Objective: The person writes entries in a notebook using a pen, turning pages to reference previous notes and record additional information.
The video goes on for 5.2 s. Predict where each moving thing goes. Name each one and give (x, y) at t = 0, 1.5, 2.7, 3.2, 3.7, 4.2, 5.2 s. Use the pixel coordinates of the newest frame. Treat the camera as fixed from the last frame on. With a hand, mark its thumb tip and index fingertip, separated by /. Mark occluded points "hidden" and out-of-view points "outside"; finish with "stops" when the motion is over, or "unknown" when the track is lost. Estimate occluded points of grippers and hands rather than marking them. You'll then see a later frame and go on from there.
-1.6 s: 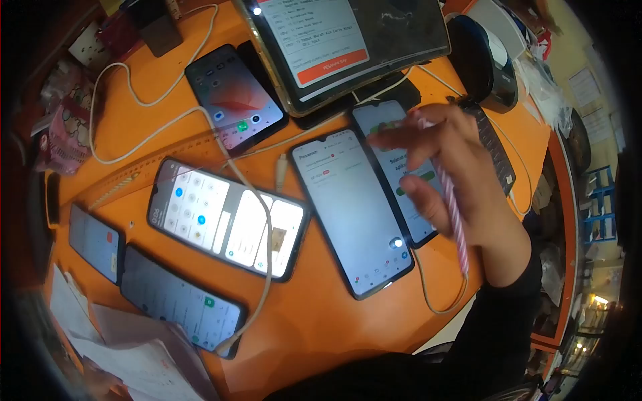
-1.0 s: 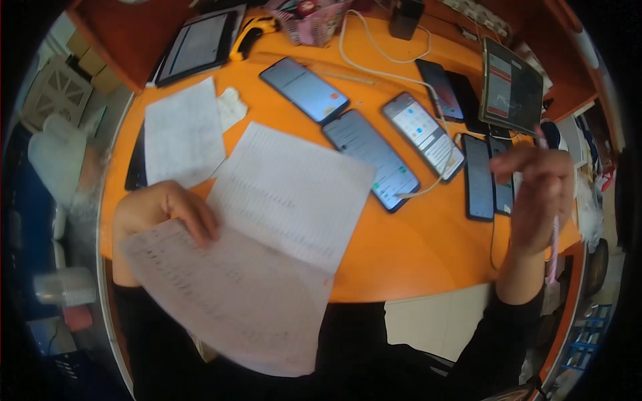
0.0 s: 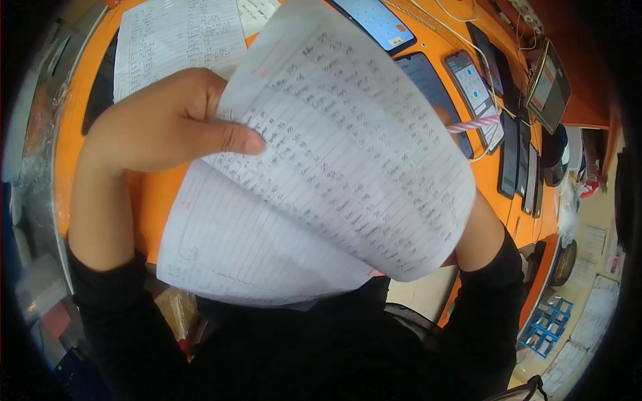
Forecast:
pink striped pen: (461, 126) (431, 170) (433, 169) (481, 157) (496, 155) (435, 174) (432, 177)
lined notebook: (301, 206) (309, 220) (313, 223) (314, 206) (305, 213) (303, 221) (305, 223)
left hand: (266, 151)/(263, 131) (204, 253)/(239, 234) (207, 246)/(242, 231) (240, 186)/(264, 133) (255, 171)/(269, 114) (205, 241)/(243, 236) (206, 242)/(244, 233)
right hand: (364, 138)/(388, 139) (361, 167)/(393, 173) (360, 161)/(391, 172) (372, 151)/(408, 160) (357, 160)/(398, 168) (367, 166)/(400, 175) (363, 173)/(392, 179)

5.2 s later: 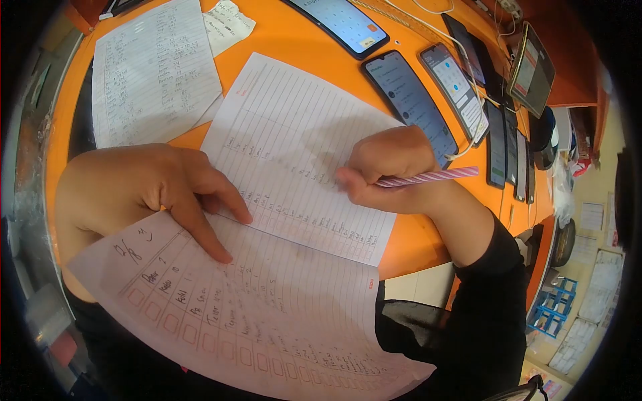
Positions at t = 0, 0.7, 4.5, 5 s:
lined notebook: (286, 241) (291, 240) (272, 232) (273, 230)
left hand: (193, 266)/(227, 256) (192, 268)/(227, 255) (224, 178)/(227, 139) (225, 179)/(227, 140)

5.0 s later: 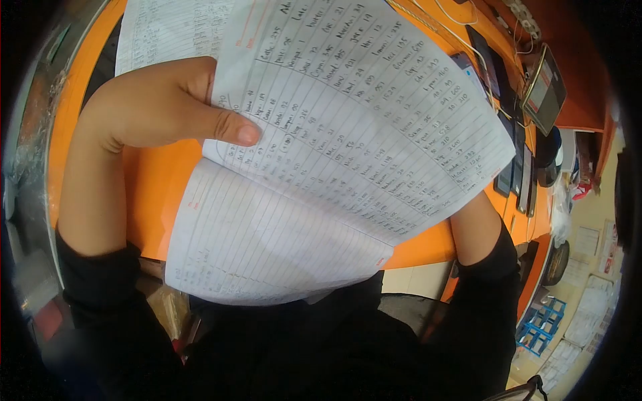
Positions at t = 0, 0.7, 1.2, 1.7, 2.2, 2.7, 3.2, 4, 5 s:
lined notebook: (299, 204) (318, 209) (322, 209) (323, 209) (324, 208) (323, 208) (314, 203) (319, 211) (326, 208)
left hand: (261, 143)/(260, 110) (215, 227)/(249, 220) (214, 227)/(246, 218) (215, 230)/(249, 216) (220, 222)/(250, 217) (219, 223)/(252, 217) (255, 151)/(264, 108) (226, 220)/(264, 203) (223, 226)/(253, 211)

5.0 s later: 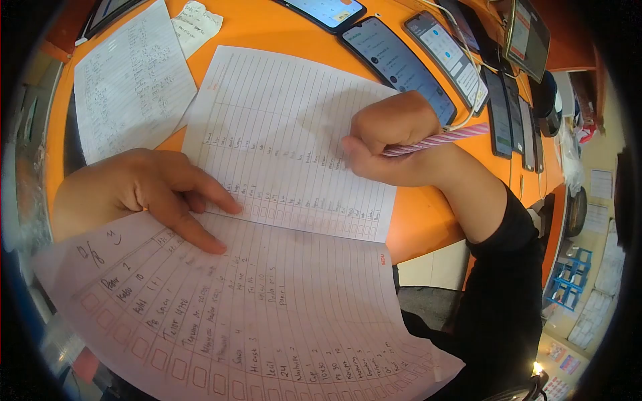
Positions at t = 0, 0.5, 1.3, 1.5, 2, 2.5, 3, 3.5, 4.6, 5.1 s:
pink striped pen: (421, 144) (425, 140) (426, 143) (436, 143) (428, 147) (427, 144) (457, 123) (450, 113) (424, 148) (424, 148)
lined notebook: (286, 228) (286, 228) (286, 229) (285, 229) (287, 227) (293, 227) (270, 215) (263, 213) (275, 221) (277, 220)
left hand: (196, 262)/(218, 244) (194, 263)/(216, 244) (196, 262)/(220, 242) (194, 261)/(219, 239) (192, 265)/(214, 242) (193, 270)/(213, 245) (186, 177)/(192, 119) (182, 173)/(190, 121) (167, 257)/(193, 233) (164, 259)/(191, 239)
right hand: (346, 149)/(387, 149) (349, 150)/(393, 150) (351, 150)/(395, 149) (359, 151)/(404, 153) (360, 153)/(399, 153) (361, 152)/(406, 155) (360, 160)/(357, 94) (353, 155)/(353, 83) (350, 153)/(396, 152) (351, 153)/(395, 158)

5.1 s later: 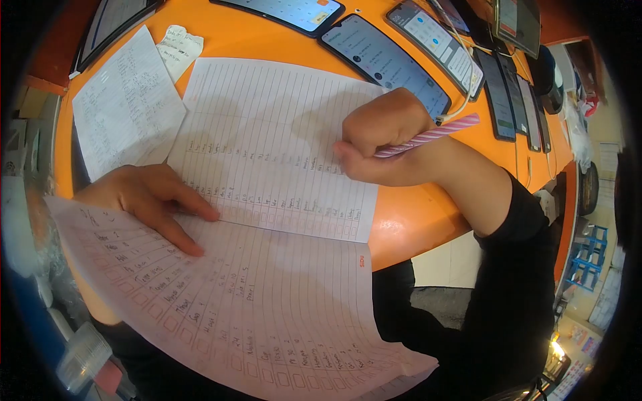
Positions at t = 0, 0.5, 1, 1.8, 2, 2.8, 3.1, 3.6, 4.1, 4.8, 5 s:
pink striped pen: (413, 142) (412, 141) (414, 140) (421, 140) (420, 142) (425, 124) (431, 134) (441, 120) (440, 125) (432, 145) (430, 145)
lined notebook: (271, 230) (271, 230) (272, 230) (272, 228) (266, 229) (269, 229) (272, 230) (269, 225) (265, 227) (263, 237) (250, 237)
right hand: (339, 156)/(384, 156) (341, 152)/(382, 148) (342, 152)/(383, 146) (352, 155)/(390, 151) (350, 153)/(388, 149) (357, 150)/(403, 145) (358, 145)/(407, 146) (353, 160)/(342, 115) (351, 162)/(342, 121) (357, 156)/(402, 151) (355, 154)/(401, 152)

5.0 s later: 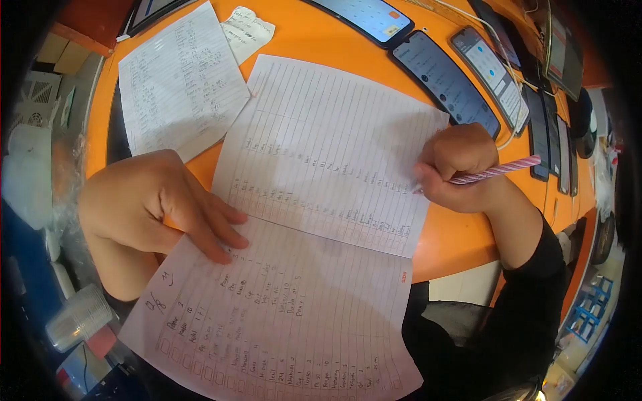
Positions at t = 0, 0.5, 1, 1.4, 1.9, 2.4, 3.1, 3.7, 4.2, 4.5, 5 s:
pink striped pen: (481, 175) (481, 173) (479, 175) (480, 175) (479, 174) (479, 174) (479, 175) (480, 175) (481, 174) (481, 174) (507, 149)
lined notebook: (306, 235) (316, 236) (322, 234) (316, 234) (310, 233) (318, 234) (321, 234) (321, 234) (323, 235) (322, 235) (331, 229)
left hand: (189, 235)/(221, 258) (200, 245)/(222, 256) (207, 256)/(225, 255) (203, 245)/(224, 253) (191, 235)/(221, 253) (204, 255)/(221, 254) (208, 257)/(223, 254) (205, 255)/(220, 252) (209, 259)/(223, 255) (209, 257)/(223, 251) (232, 173)/(245, 158)
right hand: (413, 171)/(455, 178) (414, 172)/(455, 177) (413, 177)/(452, 178) (414, 173)/(453, 178) (412, 172)/(453, 176) (412, 177)/(452, 178) (413, 180)/(453, 183) (415, 176)/(454, 182) (415, 174)/(456, 181) (417, 167)/(458, 177) (419, 173)/(418, 156)

